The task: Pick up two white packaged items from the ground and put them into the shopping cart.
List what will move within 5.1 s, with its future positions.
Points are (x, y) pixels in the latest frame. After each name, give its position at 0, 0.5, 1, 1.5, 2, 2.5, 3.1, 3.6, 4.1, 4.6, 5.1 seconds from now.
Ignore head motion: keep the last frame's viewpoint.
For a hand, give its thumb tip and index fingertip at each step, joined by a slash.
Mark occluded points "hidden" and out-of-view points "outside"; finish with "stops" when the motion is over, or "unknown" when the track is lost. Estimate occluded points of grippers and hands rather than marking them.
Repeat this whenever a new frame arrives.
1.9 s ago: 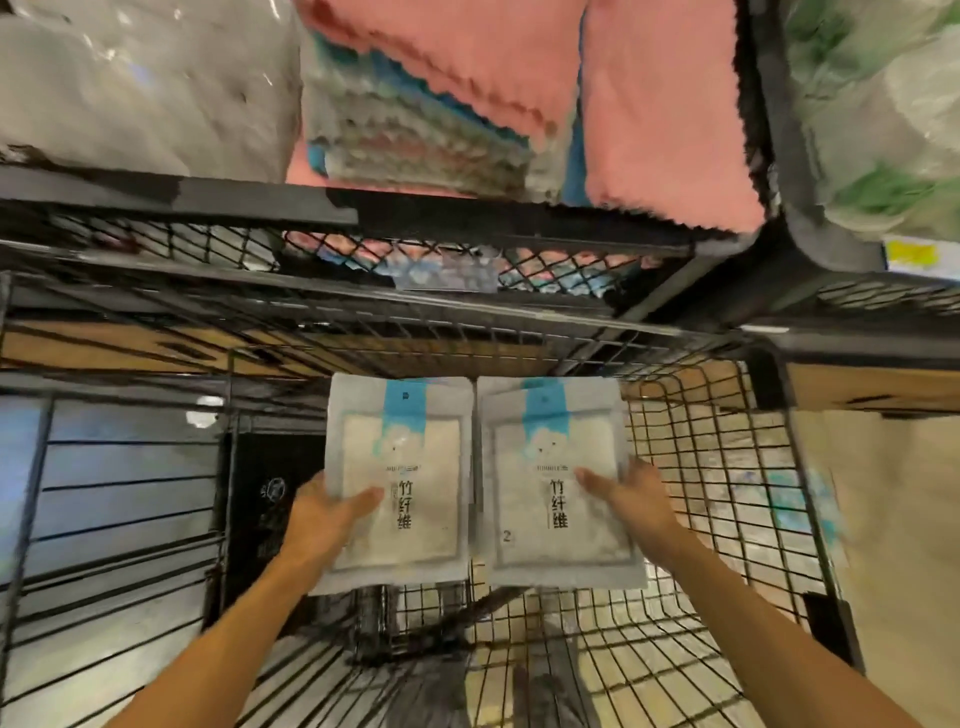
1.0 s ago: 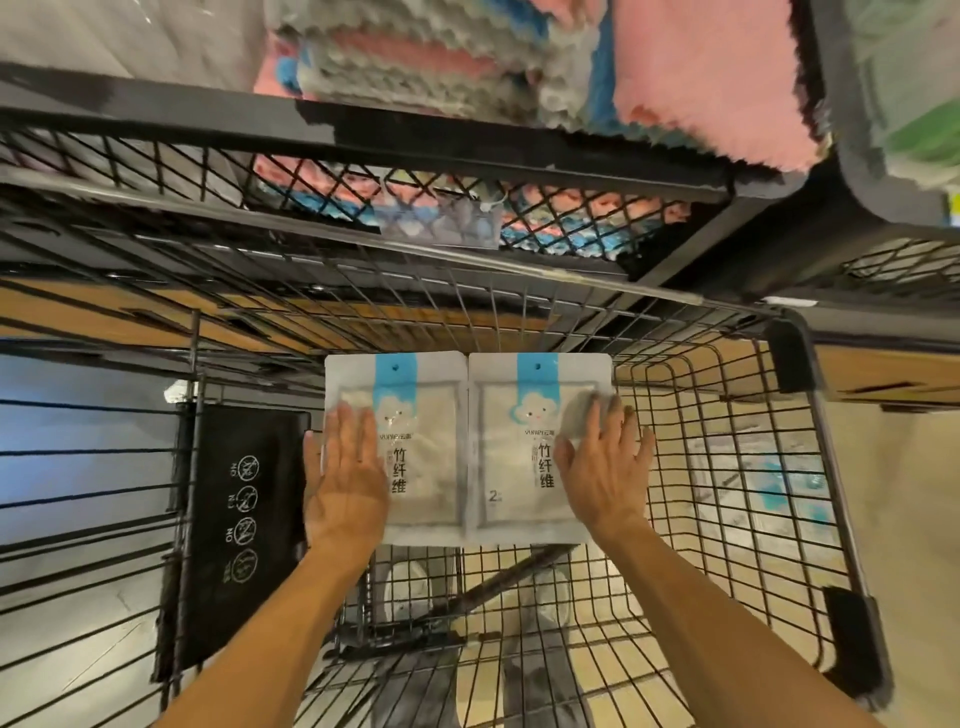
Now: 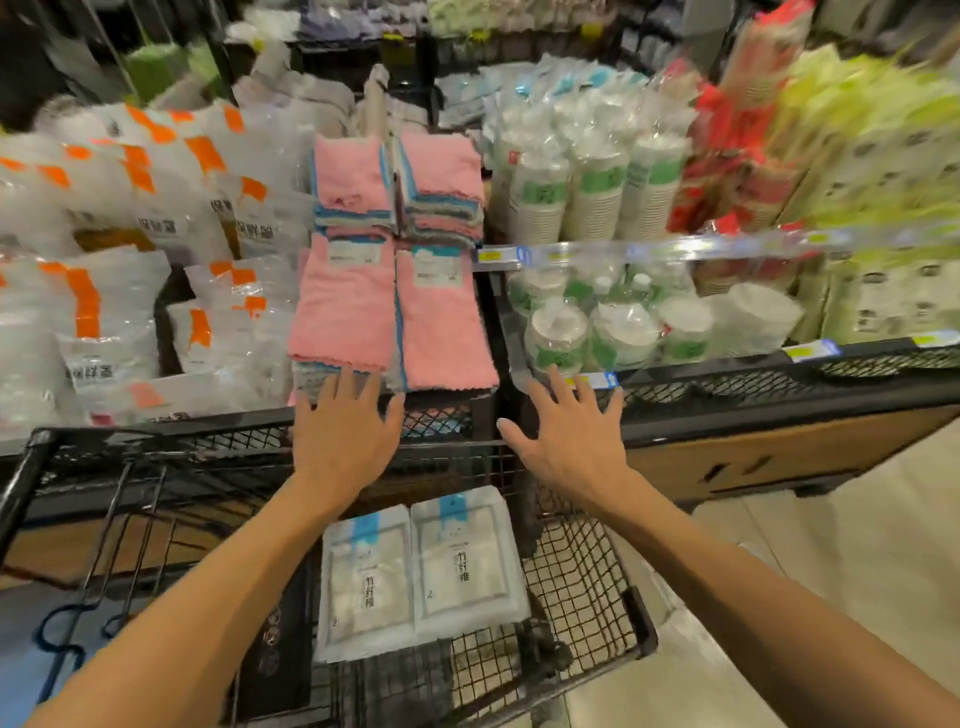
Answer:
white packet with blue cloud label: (727, 620) (727, 620) (727, 620) (727, 620) (727, 620) (727, 620) (727, 620) (727, 620) (727, 620) (726, 598) (735, 587)
white packet with blue cloud label: (769, 621) (769, 621) (769, 621) (769, 621) (769, 621) (769, 621) (769, 621) (769, 621) (769, 621) (779, 637) (785, 642)
left hand: (396, 393)/(372, 367) (587, 302)/(561, 277) outside outside outside outside (831, 536)/(809, 513) (711, 588)/(699, 566) (705, 619)/(686, 575) (701, 593)/(682, 569) (708, 579)/(695, 567)
right hand: (503, 416)/(527, 375) (764, 336)/(836, 295) outside outside outside outside outside (825, 649)/(856, 655) (768, 637)/(822, 653) (778, 650)/(816, 671) (785, 657)/(809, 675)

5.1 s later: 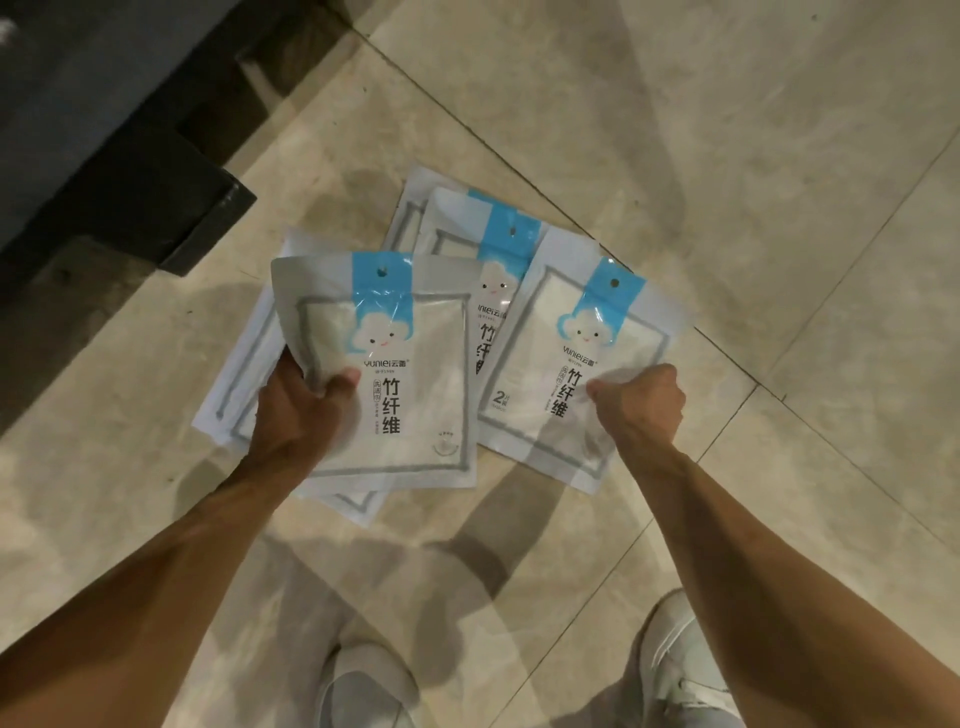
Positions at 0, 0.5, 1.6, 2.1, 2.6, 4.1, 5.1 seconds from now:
white packet with blue cloud label: (382, 372) (397, 388) hidden hidden hidden hidden hidden
white packet with blue cloud label: (578, 360) (600, 406) hidden hidden hidden hidden hidden
left hand: (352, 363)/(319, 347) (371, 388)/(358, 387) unknown
right hand: (590, 385)/(641, 380) (626, 422)/(626, 394) unknown

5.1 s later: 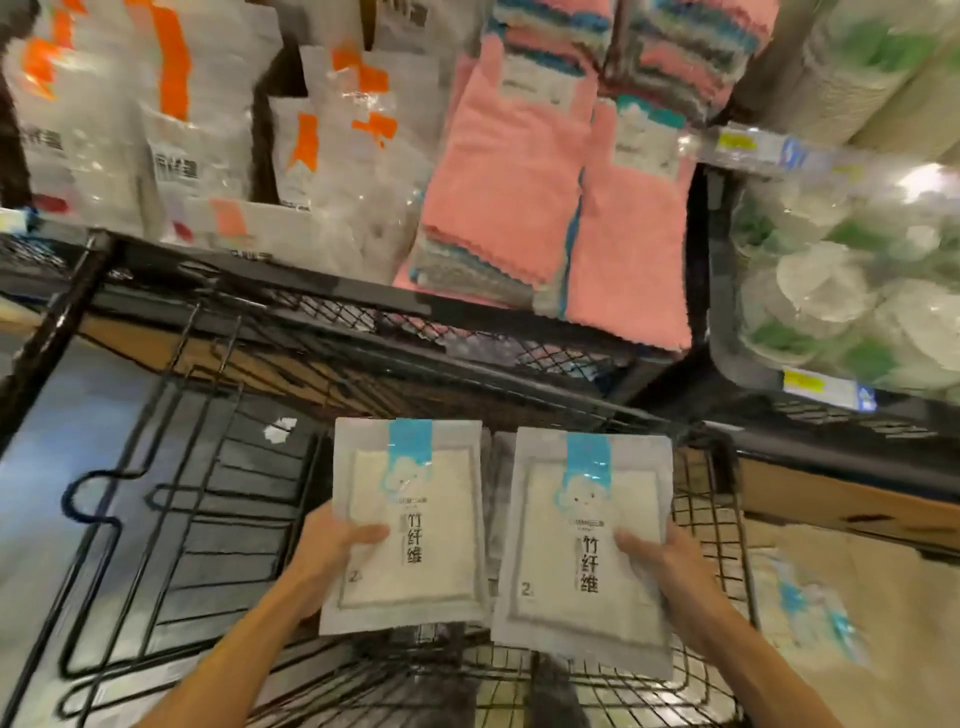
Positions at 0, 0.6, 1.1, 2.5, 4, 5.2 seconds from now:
white packet with blue cloud label: (408, 525) (426, 492) (433, 496) (483, 606) hidden hidden
white packet with blue cloud label: (585, 548) (544, 517) (538, 510) (640, 628) hidden hidden
left hand: (397, 539)/(387, 509) (414, 490)/(398, 473) (428, 487)/(388, 457) (602, 310)/(536, 232) unknown
right hand: (618, 535)/(613, 519) (563, 510)/(566, 505) (553, 500)/(580, 499) (843, 365)/(890, 290) unknown

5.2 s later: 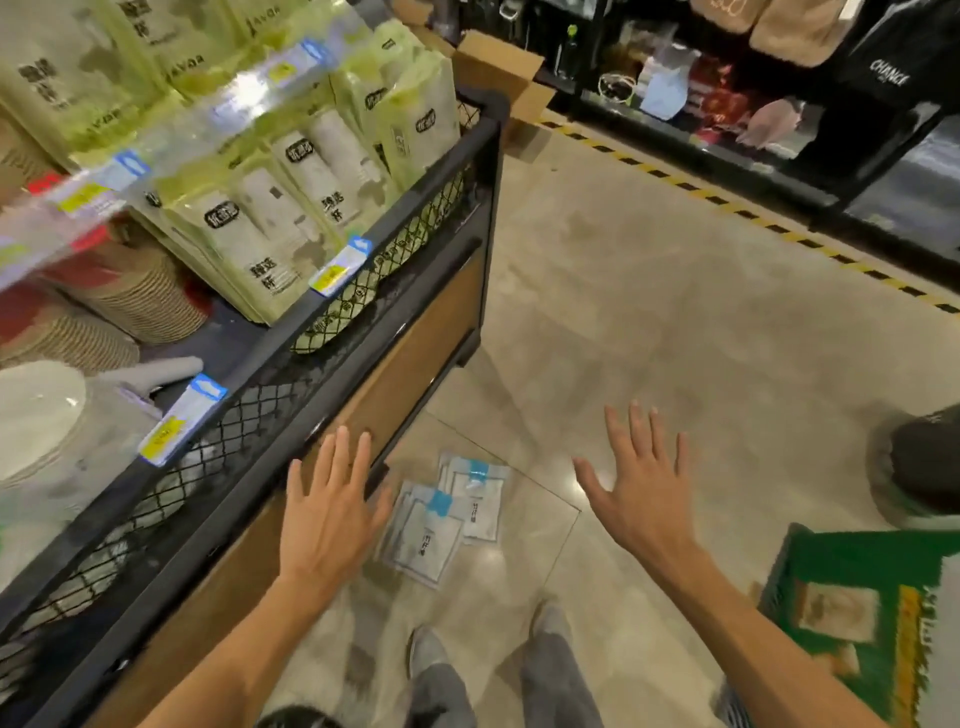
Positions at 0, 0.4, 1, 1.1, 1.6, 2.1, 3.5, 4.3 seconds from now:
white packet with blue cloud label: (426, 534) (426, 534) (426, 534) (426, 534) (426, 530) (427, 522) (388, 330) hidden
white packet with blue cloud label: (475, 500) (475, 500) (475, 500) (475, 500) (482, 502) (492, 504) (636, 320) outside
left hand: (390, 487)/(360, 444) (406, 514)/(386, 487) (415, 536)/(393, 520) (420, 539)/(393, 520) (412, 530)/(402, 529) (419, 531)/(412, 522) (366, 347)/(350, 321) unknown
right hand: (579, 455)/(612, 408) (520, 468)/(540, 442) (477, 508)/(506, 481) (475, 512)/(508, 484) (485, 509)/(506, 487) (501, 508)/(503, 501) (659, 311)/(649, 299) outside

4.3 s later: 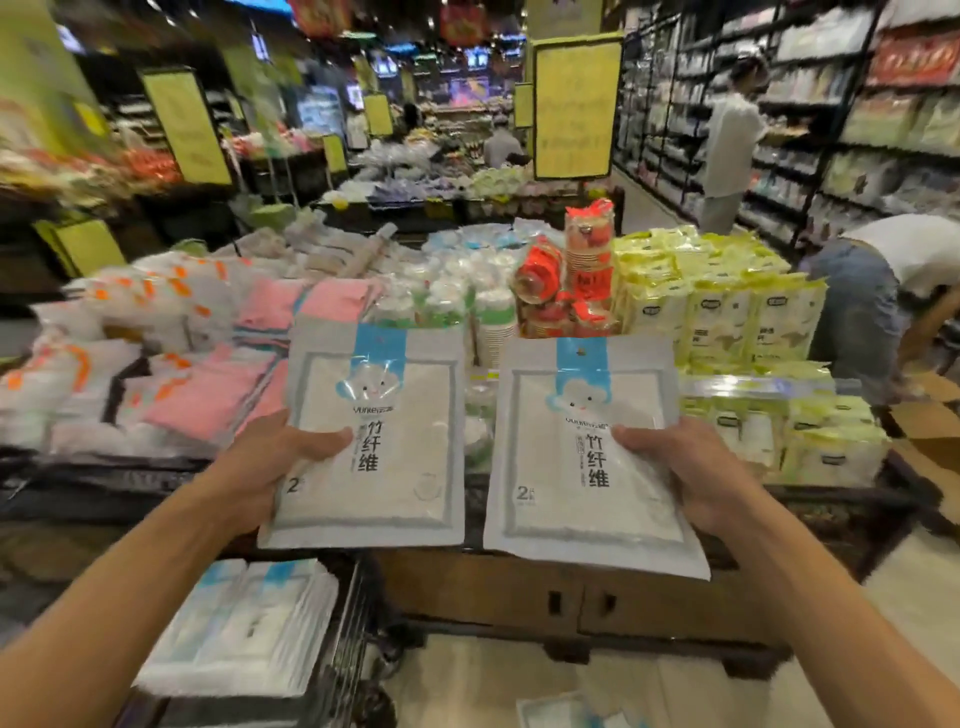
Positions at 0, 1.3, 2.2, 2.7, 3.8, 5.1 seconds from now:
white packet with blue cloud label: (369, 435) outside (45, 535) (127, 607) (196, 628) (23, 584)
white packet with blue cloud label: (591, 453) outside (82, 509) (176, 574) (236, 598) outside
left hand: (353, 445)/(358, 426) outside (19, 540)/(34, 531) (101, 602)/(106, 596) (178, 619)/(154, 595) (126, 440)/(139, 416)
right hand: (611, 440)/(607, 426) (17, 543)/(32, 525) (180, 519)/(195, 509) (224, 584)/(235, 580) (265, 610)/(306, 592) (191, 445)/(243, 414)

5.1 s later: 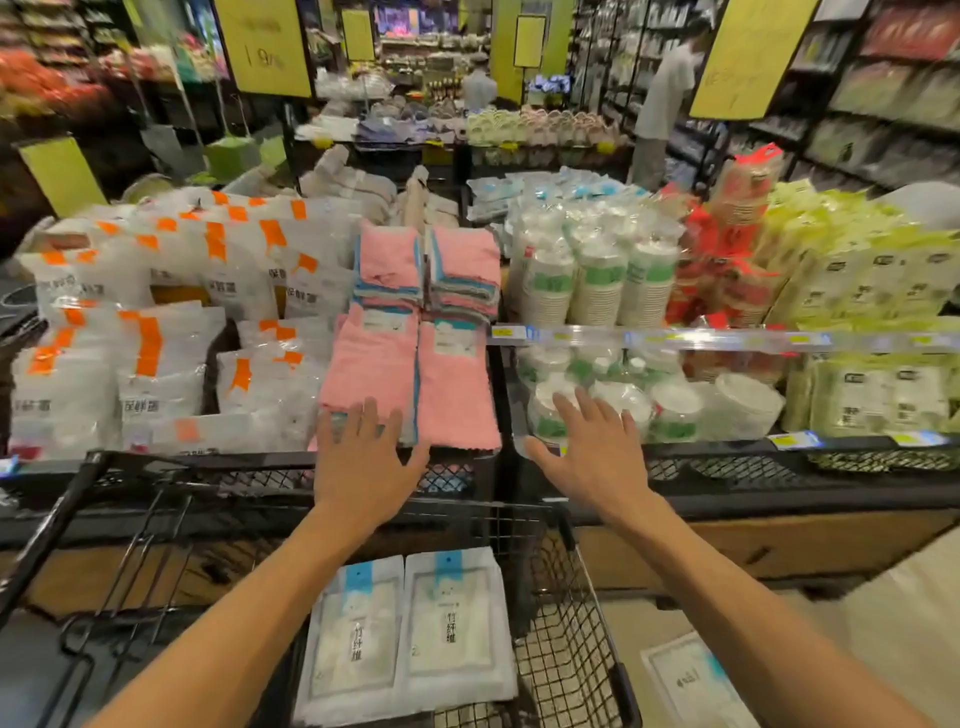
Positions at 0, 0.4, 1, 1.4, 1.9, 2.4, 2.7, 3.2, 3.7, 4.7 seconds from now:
white packet with blue cloud label: (696, 684) (696, 684) (696, 684) (696, 684) (696, 684) (696, 684) (696, 684) (696, 684) (696, 684) (721, 660)
white packet with blue cloud label: hidden (751, 687) (751, 687) (751, 687) (751, 687) (751, 687) (751, 687) (751, 687) (751, 687) (822, 703)
left hand: (425, 434)/(396, 401) (608, 369)/(581, 327) outside outside outside (918, 571)/(882, 540) (828, 603)/(811, 571) (717, 645)/(702, 621) (681, 668)/(664, 633) (714, 656)/(711, 654)
right hand: (525, 435)/(554, 392) (745, 394)/(799, 352) outside outside outside outside outside (822, 701)/(849, 700) (749, 704)/(798, 714) (832, 713)/(832, 710)

